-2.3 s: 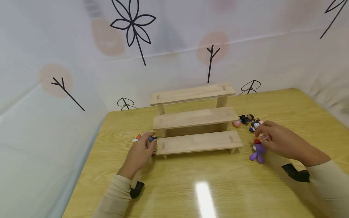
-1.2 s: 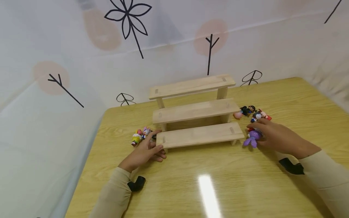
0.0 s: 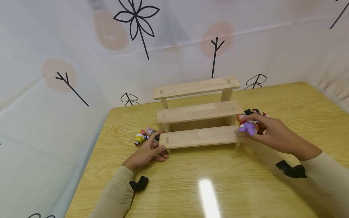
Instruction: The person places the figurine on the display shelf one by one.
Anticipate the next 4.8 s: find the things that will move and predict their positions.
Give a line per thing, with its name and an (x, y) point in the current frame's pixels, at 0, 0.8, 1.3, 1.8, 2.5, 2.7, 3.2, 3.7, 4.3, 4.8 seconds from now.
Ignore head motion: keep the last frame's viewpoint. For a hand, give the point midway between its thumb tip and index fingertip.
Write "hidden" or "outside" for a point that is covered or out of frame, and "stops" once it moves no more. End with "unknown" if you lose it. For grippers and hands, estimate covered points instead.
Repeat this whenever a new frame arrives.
purple rabbit figurine: (249, 127) (209, 117) (192, 108) (187, 105) (176, 105) (174, 106) (171, 107) stops
right hand: (248, 129) (209, 118) (191, 108) (187, 105) (178, 105) (176, 107) (176, 106) (205, 114) (253, 106) (246, 117)

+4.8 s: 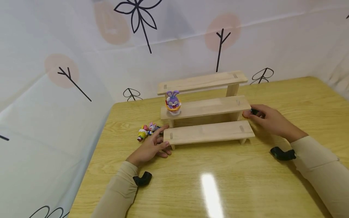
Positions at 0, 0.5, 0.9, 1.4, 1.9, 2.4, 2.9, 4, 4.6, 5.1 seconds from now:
small round pink figurine: (245, 114) (246, 115) (248, 117) (251, 120) (252, 118) (256, 109) (260, 102) (214, 105) (192, 106) (190, 107)
right hand: (252, 113) (252, 117) (252, 120) (255, 120) (254, 117) (259, 108) (263, 101) (218, 105) (195, 105) (192, 107)

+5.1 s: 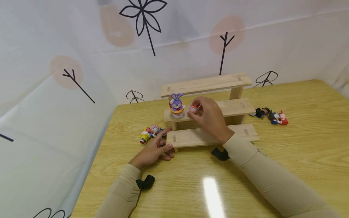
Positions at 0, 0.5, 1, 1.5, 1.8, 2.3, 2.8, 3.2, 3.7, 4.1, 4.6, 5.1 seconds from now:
right hand: (195, 109) (195, 110) (196, 111) (205, 113) (221, 114) (249, 109) (260, 107) (257, 114) (258, 117) stops

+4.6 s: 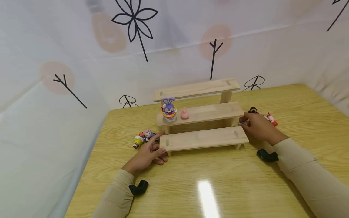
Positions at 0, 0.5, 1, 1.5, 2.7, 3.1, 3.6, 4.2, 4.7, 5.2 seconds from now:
tiny blue figurine: (242, 123) (243, 121) (248, 111) (249, 101) (197, 110) stops
right hand: (246, 124) (247, 122) (249, 112) (251, 102) (199, 111) (199, 112) (202, 112) (230, 110) (255, 100) (257, 107)

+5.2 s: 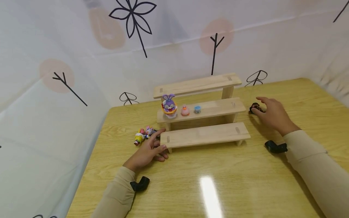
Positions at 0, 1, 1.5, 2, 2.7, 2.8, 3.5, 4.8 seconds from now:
black-haired boy figurine in blue and black: (255, 109) (251, 111) (250, 102) (253, 93) (235, 99) (233, 100) (211, 103) (210, 105)
right hand: (259, 103) (255, 111) (255, 104) (257, 97) (240, 106) (238, 106) (217, 108) (234, 106)

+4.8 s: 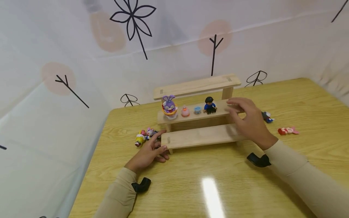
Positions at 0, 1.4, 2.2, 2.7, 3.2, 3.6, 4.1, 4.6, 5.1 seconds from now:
black and white Kuromi figurine: (267, 117) (267, 117) (265, 119) (261, 122) (260, 120) (260, 111) (255, 103) (239, 102) (228, 102)
right hand: (233, 107) (271, 111) (270, 115) (264, 120) (262, 119) (264, 110) (259, 103) (243, 101) (232, 101)

